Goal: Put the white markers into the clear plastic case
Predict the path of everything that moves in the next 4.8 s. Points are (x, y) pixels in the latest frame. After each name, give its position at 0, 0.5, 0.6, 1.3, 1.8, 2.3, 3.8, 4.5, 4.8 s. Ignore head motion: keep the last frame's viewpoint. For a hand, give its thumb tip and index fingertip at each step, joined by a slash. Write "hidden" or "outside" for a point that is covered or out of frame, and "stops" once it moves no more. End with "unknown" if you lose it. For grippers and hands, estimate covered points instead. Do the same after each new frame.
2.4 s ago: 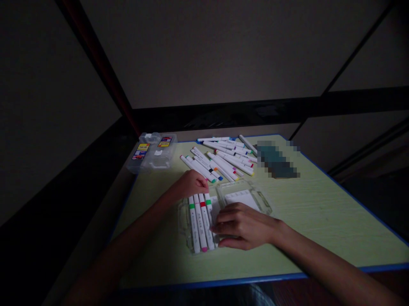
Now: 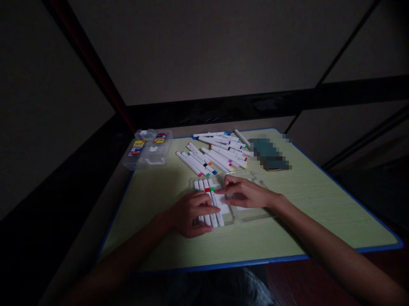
left hand: (210, 229)/(219, 213) (214, 234)/(223, 223) (215, 233)/(223, 223) (214, 231)/(221, 223) (212, 231)/(223, 221) (213, 229)/(220, 225) (198, 197)/(205, 196) (194, 196)/(202, 197) (193, 189)/(198, 190)
right hand: (227, 203)/(214, 193) (227, 203)/(213, 193) (227, 203)/(213, 193) (225, 203)/(213, 194) (226, 202)/(214, 191) (225, 203)/(213, 195) (225, 204)/(214, 201) (222, 207)/(217, 204) (227, 198)/(227, 199)

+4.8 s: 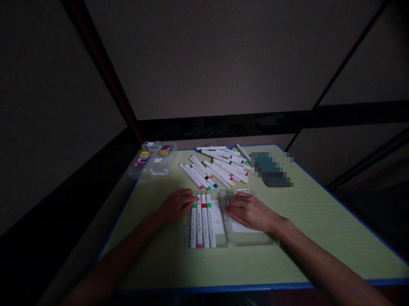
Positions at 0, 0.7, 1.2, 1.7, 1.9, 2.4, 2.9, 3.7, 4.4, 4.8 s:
white marker with pink ends: (190, 176) (190, 176) (190, 177) (195, 175) (198, 168) (204, 174) (209, 184) (213, 192) (216, 206) (216, 215)
left hand: (194, 202)/(199, 203) (193, 182)/(197, 181) (195, 184)/(197, 185) (198, 182)/(200, 181) (201, 176)/(204, 173) (198, 164)/(195, 160) (202, 170)/(197, 157) (208, 177)/(204, 164) (216, 191)/(212, 180) (212, 198)/(213, 187)
right hand: (227, 213)/(228, 215) (226, 214)/(228, 215) (226, 214)/(227, 215) (225, 214)/(229, 216) (226, 213)/(228, 215) (226, 214)/(226, 214) (226, 215)/(230, 215) (223, 223)/(234, 222) (223, 245)/(214, 238) (220, 252)/(222, 250)

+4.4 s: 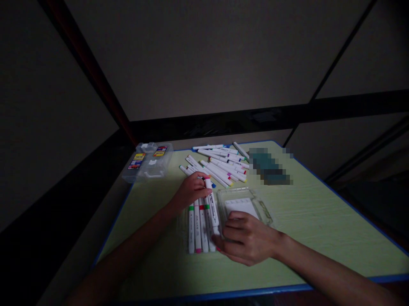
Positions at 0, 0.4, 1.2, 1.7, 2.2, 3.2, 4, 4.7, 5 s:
white marker with pink ends: (213, 210) (214, 219) (213, 219) (214, 218) (214, 220) (213, 219) (217, 219) (214, 219) (213, 220)
left hand: (214, 193)/(209, 181) (210, 199)/(211, 188) (210, 200)/(209, 189) (211, 200)/(209, 189) (211, 200)/(210, 189) (211, 199)/(208, 185) (209, 191)/(211, 187) (213, 198)/(211, 189) (212, 199)/(210, 188)
right hand: (222, 249)/(213, 242) (220, 257)/(221, 254) (219, 256)/(221, 251) (221, 257)/(213, 246) (255, 156)/(251, 148) (289, 181)/(282, 174) (220, 236)/(217, 234) (217, 254)/(211, 245) (229, 216)/(229, 225)

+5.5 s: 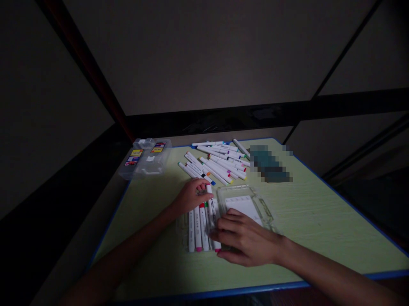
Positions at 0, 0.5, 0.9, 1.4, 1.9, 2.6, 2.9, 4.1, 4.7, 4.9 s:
white marker with pink ends: (213, 217) (215, 216) (215, 216) (215, 216) (214, 213) (212, 198) (215, 190) (178, 171) stops
left hand: (211, 196)/(210, 186) (210, 195)/(210, 184) (210, 195)/(210, 184) (211, 196)/(210, 186) (211, 195)/(207, 185) (203, 175)/(197, 171) (226, 207)/(222, 192) (182, 178)/(180, 168) stops
right hand: (218, 258)/(211, 242) (219, 252)/(211, 237) (219, 254)/(212, 238) (219, 254)/(213, 239) (219, 254)/(213, 239) (224, 234)/(214, 225) (224, 227)/(215, 219) (225, 229)/(214, 223) (224, 229)/(215, 225) (223, 229)/(216, 227)

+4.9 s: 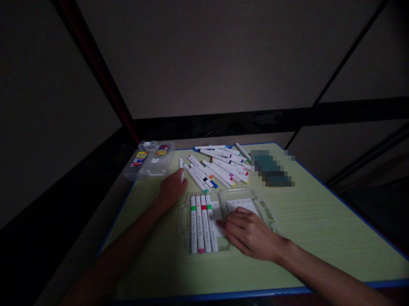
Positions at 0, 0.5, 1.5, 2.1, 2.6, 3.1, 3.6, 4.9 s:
white marker with pink ends: (181, 171) (185, 167) (197, 175) (197, 175) (197, 175) (197, 175) hidden hidden
white marker with green ends: (195, 178) (195, 178) (195, 178) (195, 178) (195, 178) (195, 180) (195, 181) (202, 168)
left hand: (185, 179)/(183, 172) (183, 175)/(185, 166) (246, 173)/(246, 173) (246, 180)/(251, 175) (238, 176)/(243, 171) (231, 170)/(234, 162) (183, 180)/(193, 179) (202, 177)/(201, 172)
right hand: (226, 231)/(219, 229) (226, 232)/(220, 229) (224, 233)/(223, 235) (223, 234)/(221, 233) (223, 233)/(220, 231) (223, 234)/(222, 234) (224, 234)/(224, 236) (233, 211)/(226, 207)

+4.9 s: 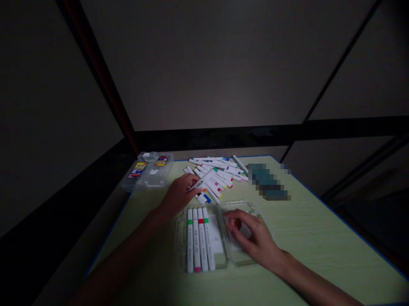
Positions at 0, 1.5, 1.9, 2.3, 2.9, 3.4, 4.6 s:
white marker with green ends: (200, 182) (209, 229) (212, 234) (214, 236) stops
left hand: (200, 189)/(199, 185) (210, 192)/(204, 186) (209, 201)/(208, 197) (208, 205)/(207, 201) stops
right hand: (230, 226)/(224, 221) (229, 267)/(219, 248) (222, 276)/(217, 263) (221, 277)/(219, 267) stops

